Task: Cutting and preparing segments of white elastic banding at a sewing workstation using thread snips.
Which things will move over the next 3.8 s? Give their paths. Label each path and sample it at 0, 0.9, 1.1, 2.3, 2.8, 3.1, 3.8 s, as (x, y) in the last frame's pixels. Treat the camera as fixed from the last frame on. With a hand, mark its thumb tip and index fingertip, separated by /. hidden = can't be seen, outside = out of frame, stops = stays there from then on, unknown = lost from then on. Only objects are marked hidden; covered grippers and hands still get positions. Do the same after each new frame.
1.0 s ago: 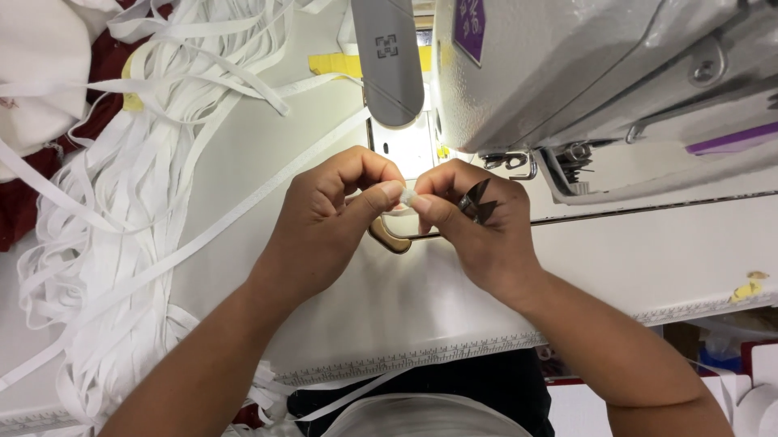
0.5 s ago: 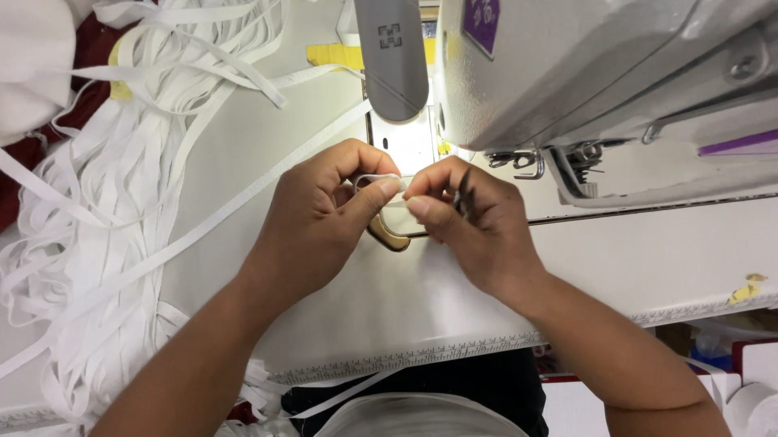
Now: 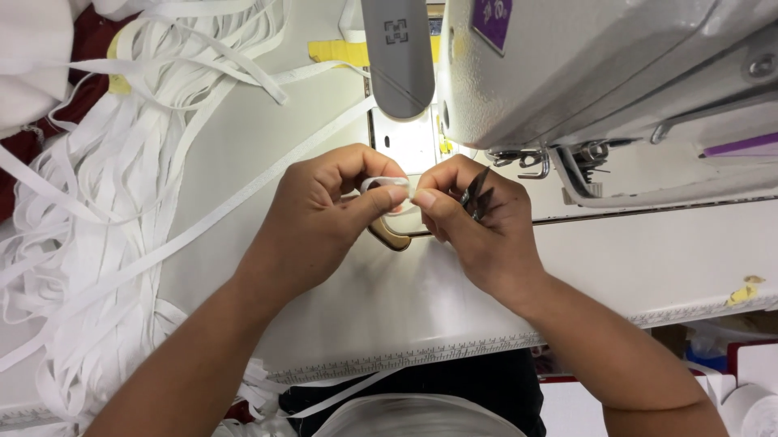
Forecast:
black thread snips: (475, 199) (433, 228) stops
white elastic strip: (394, 182) (377, 173) (377, 173) (376, 170) (378, 170) (381, 170) (383, 181)
left hand: (403, 189)/(402, 192) (386, 179)/(390, 186) (387, 180)/(391, 187) (387, 177)/(389, 188) (391, 178)/(387, 193) (396, 173)/(399, 188) (405, 183)/(404, 201)
right hand: (420, 194)/(424, 208) (425, 200)/(406, 250) (423, 203)/(406, 251) (422, 203)/(406, 253) (422, 197)/(404, 250) (429, 193)/(403, 246) (421, 196)/(417, 248)

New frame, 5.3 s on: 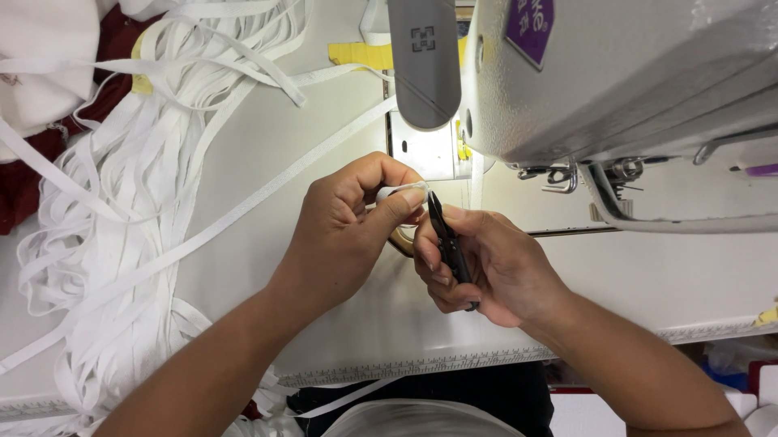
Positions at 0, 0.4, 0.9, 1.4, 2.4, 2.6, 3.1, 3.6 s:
black thread snips: (449, 246) (447, 245) (450, 246) (507, 215) (518, 401) (527, 365) (528, 371) (504, 263)
white elastic strip: (399, 189) (400, 193) (404, 190) (426, 217) (458, 346) (450, 337) (453, 336) (428, 282)
left hand: (422, 192)/(420, 210) (420, 197)/(416, 210) (425, 194)/(426, 209) (416, 218)/(428, 222) (441, 370)/(439, 352) (431, 363)/(433, 353) (438, 366)/(437, 356) (411, 281)/(409, 280)
right hand: (443, 208)/(433, 265) (437, 211)/(433, 263) (442, 208)/(437, 265) (450, 218)/(441, 221) (469, 363)/(465, 366) (461, 335)/(463, 349) (466, 335)/(465, 349) (436, 255)/(442, 276)

